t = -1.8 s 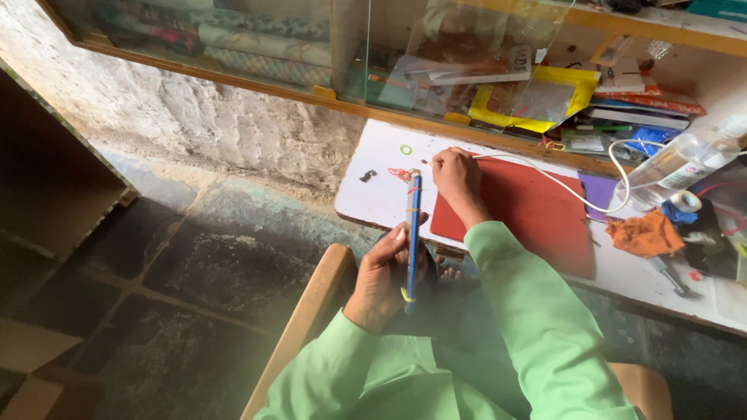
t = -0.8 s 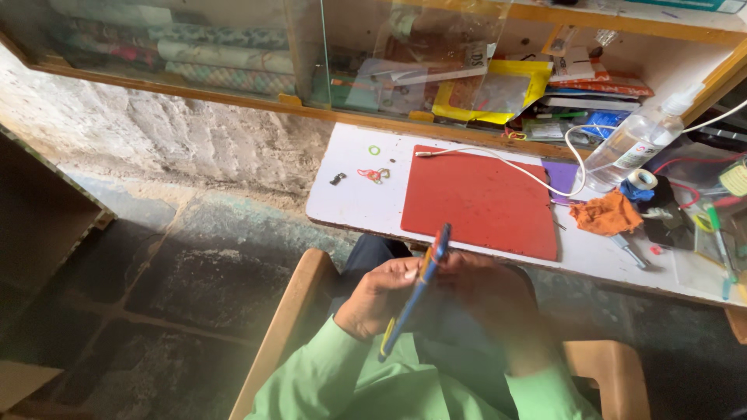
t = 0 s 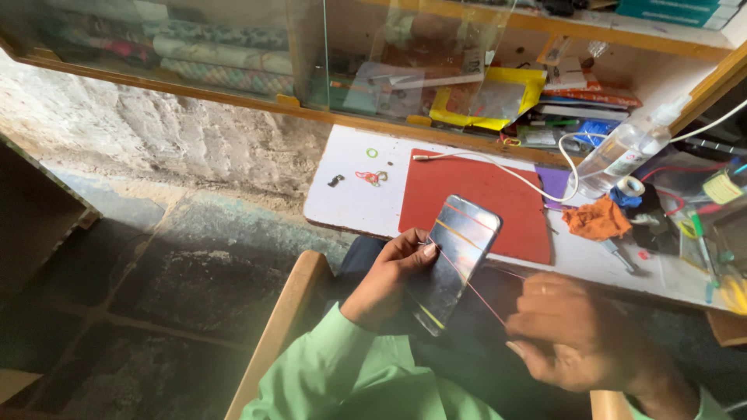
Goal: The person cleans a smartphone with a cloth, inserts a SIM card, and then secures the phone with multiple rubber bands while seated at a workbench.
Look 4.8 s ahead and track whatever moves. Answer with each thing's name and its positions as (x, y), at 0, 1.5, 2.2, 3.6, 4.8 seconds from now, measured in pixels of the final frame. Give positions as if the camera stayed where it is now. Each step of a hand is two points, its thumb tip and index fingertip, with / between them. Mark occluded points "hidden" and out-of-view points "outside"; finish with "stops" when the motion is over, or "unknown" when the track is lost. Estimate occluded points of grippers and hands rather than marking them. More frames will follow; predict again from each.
blue smartphone: (453, 264) (465, 254) (470, 228) (483, 238) (465, 190)
pink rubber band: (481, 294) hidden (465, 232) (476, 244) (466, 184)
left hand: (433, 247)/(439, 246) (440, 271)/(446, 235) (445, 228)/(444, 218) (448, 225)/(459, 239) (441, 180)/(452, 187)
right hand: (519, 345)/(516, 326) (483, 260)/(503, 229) (502, 246)/(498, 250) (503, 253)/(496, 243) (471, 213)/(490, 191)

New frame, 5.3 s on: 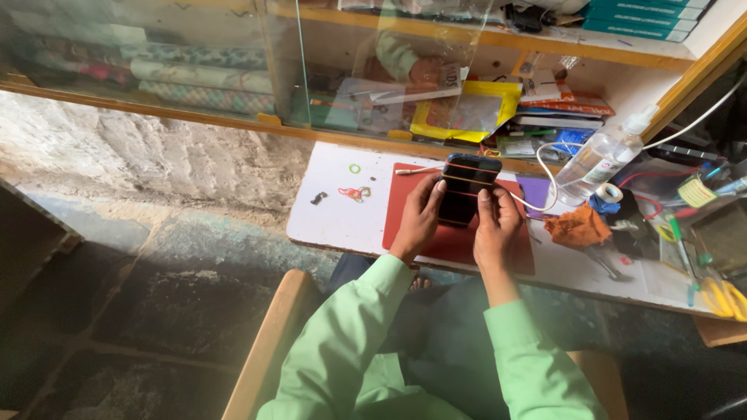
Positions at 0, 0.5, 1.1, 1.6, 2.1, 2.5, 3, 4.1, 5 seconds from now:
blue smartphone: (465, 191) (464, 189) (464, 186) (462, 183) (461, 181) (446, 178) (448, 182) (462, 186) (464, 195)
pink rubber band: (461, 194) (462, 192) (461, 192) (459, 192) (461, 191) (446, 181) (452, 192) (460, 196) (462, 198)
left hand: (442, 182)/(450, 176) (441, 184)/(447, 178) (440, 185)/(445, 179) (444, 188)/(445, 188) (442, 185)/(444, 181) (429, 191)/(442, 189) (430, 188)/(440, 181) (442, 191)/(448, 190) (449, 216)/(457, 226)
right hand: (485, 192)/(480, 188) (485, 193)/(480, 191) (486, 195)/(478, 201) (476, 196)/(473, 194) (469, 200)/(470, 193) (450, 228)/(468, 200) (471, 216)/(482, 194) (480, 198)/(479, 196) (487, 196)/(495, 184)

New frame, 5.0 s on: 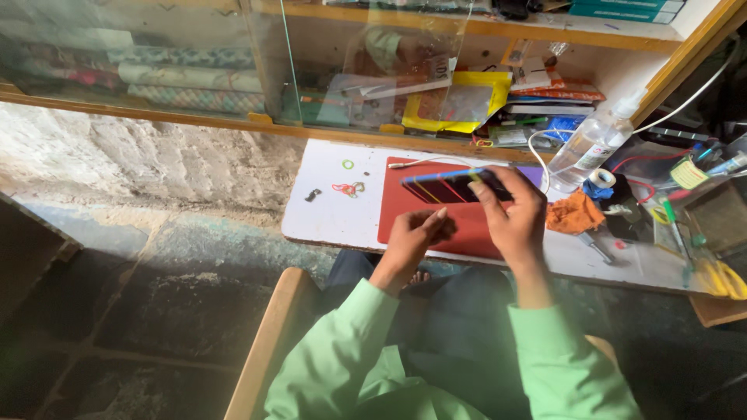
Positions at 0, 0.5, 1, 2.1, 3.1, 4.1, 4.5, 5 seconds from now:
blue smartphone: (455, 187) (445, 190) (357, 230) (434, 203) (433, 204) (427, 199) (411, 193) (406, 187)
pink rubber band: (453, 190) (408, 212) (358, 237) hidden hidden hidden (410, 197) (406, 191)
green rubber band: (348, 165) (348, 165) (348, 165) (489, 166) (463, 180) (440, 194) (416, 191) (415, 187)
left hand: (443, 209)/(451, 218) (437, 182)/(434, 172) (339, 207)/(340, 203) (440, 189)/(435, 178) (435, 179)/(438, 170) (422, 180)/(439, 162) (396, 170)/(406, 153) (388, 161)/(396, 142)
right hand: (478, 187)/(486, 174) (456, 193)/(465, 168) (406, 173)/(397, 167) (492, 168)/(488, 165) (511, 195)/(506, 205) (436, 212)/(445, 166) (425, 212)/(427, 207) (465, 218)/(475, 209)

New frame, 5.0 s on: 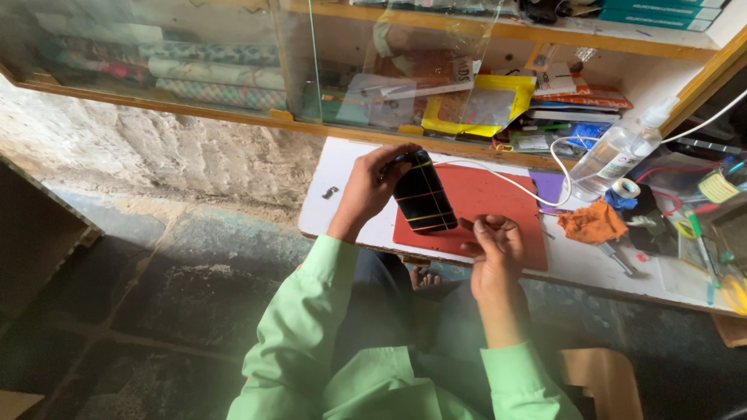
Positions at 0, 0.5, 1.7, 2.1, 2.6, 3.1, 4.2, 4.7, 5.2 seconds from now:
blue smartphone: (421, 192) (422, 194) (457, 193) (378, 187) (240, 232) (277, 223) (465, 192) (466, 196) (471, 195)
pink rubber band: (421, 196) (421, 192) hidden (378, 193) hidden hidden hidden hidden hidden
yellow-green rubber band: hidden hidden hidden hidden hidden (368, 179) (498, 166) (491, 171) (496, 190)
left hand: (405, 166)/(414, 147) (415, 151)/(411, 146) (423, 188)/(419, 156) (358, 175)/(356, 158) (229, 221)/(223, 201) (275, 212)/(271, 197) (471, 169)/(481, 163) (481, 175)/(482, 165) (484, 177)/(481, 171)
right hand: (480, 225)/(490, 217) (443, 230)/(444, 214) (496, 202)/(479, 202) (421, 200)/(409, 200) (358, 182)/(362, 181) (368, 175)/(367, 169) (519, 161)/(528, 150) (500, 171)/(511, 161) (509, 228)/(527, 217)

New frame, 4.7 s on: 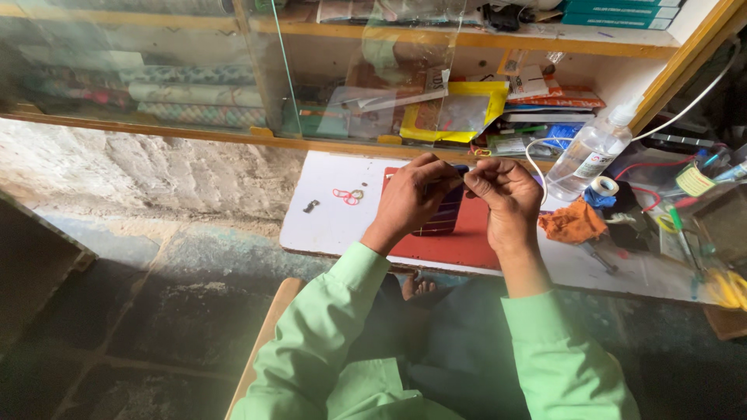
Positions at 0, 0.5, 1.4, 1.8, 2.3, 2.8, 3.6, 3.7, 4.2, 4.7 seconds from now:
blue smartphone: (441, 203) (445, 203) (451, 209) (420, 196) (407, 189) (345, 214) (227, 240) (263, 231) (413, 213) (415, 215)
pink rubber band: hidden hidden hidden (421, 199) (405, 184) (341, 202) hidden hidden hidden hidden
yellow-green rubber band: (465, 177) (467, 197) (463, 186) (408, 208) hidden hidden hidden hidden (408, 227) (412, 226)
red rubber band: (350, 197) (350, 197) (350, 197) hidden hidden hidden (343, 187) (358, 179) (433, 178) (436, 180)
left hand: (454, 182)/(455, 172) (457, 184)/(455, 178) (456, 212)/(471, 178) (413, 178)/(416, 159) (376, 166)/(376, 155) (302, 183)/(309, 180) (209, 224)/(209, 209) (257, 213)/(255, 201) (424, 192)/(431, 158) (423, 191)/(430, 176)
right hand: (473, 177)/(484, 167) (481, 234)/(497, 222) (447, 219)/(460, 165) (428, 212)/(443, 200) (454, 211)/(466, 206) (396, 235)/(393, 229) (347, 186)/(350, 186) (361, 176)/(365, 176) (444, 179)/(446, 180) (444, 181)/(450, 180)

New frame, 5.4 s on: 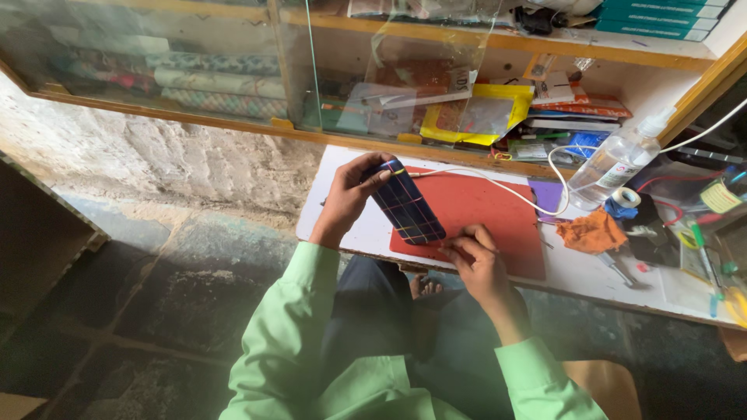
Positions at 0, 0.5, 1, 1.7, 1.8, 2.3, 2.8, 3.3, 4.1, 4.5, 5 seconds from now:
blue smartphone: (404, 202) (405, 201) (460, 220) (470, 220) (470, 222) (463, 220) (459, 222) (460, 227) (461, 213) (459, 218) (460, 201)
pink rubber band: (407, 203) (407, 202) (460, 223) (463, 219) (464, 220) (464, 221) (463, 222) (466, 227) (467, 216) (461, 218) (460, 203)
green rubber band: hidden hidden hidden (470, 210) (471, 211) (459, 210) (458, 216) (458, 221) hidden hidden hidden
yellow-green rubber band: (403, 211) (404, 209) (432, 219) (467, 232) (468, 234) (458, 233) (458, 234) (458, 235) hidden hidden hidden
red rubber band: (411, 208) (409, 204) (437, 212) (473, 223) (473, 224) (461, 223) hidden hidden hidden hidden hidden
left hand: (389, 174)/(393, 164) (383, 175)/(387, 162) (413, 211)/(416, 195) (429, 243)/(433, 187) (430, 241)/(432, 188) (429, 239)/(432, 189) (427, 241)/(429, 190) (435, 223)/(433, 211) (437, 203)/(430, 183) (433, 204)/(429, 183) (435, 184)/(443, 174)
right hand: (446, 250)/(448, 243) (465, 239)/(465, 222) (501, 258)/(488, 206) (495, 255)/(512, 194) (495, 256)/(513, 192) (459, 249)/(467, 196) (459, 247)/(465, 201) (462, 249)/(480, 195) (476, 225)/(482, 215) (473, 225)/(476, 214) (468, 212)/(480, 213)

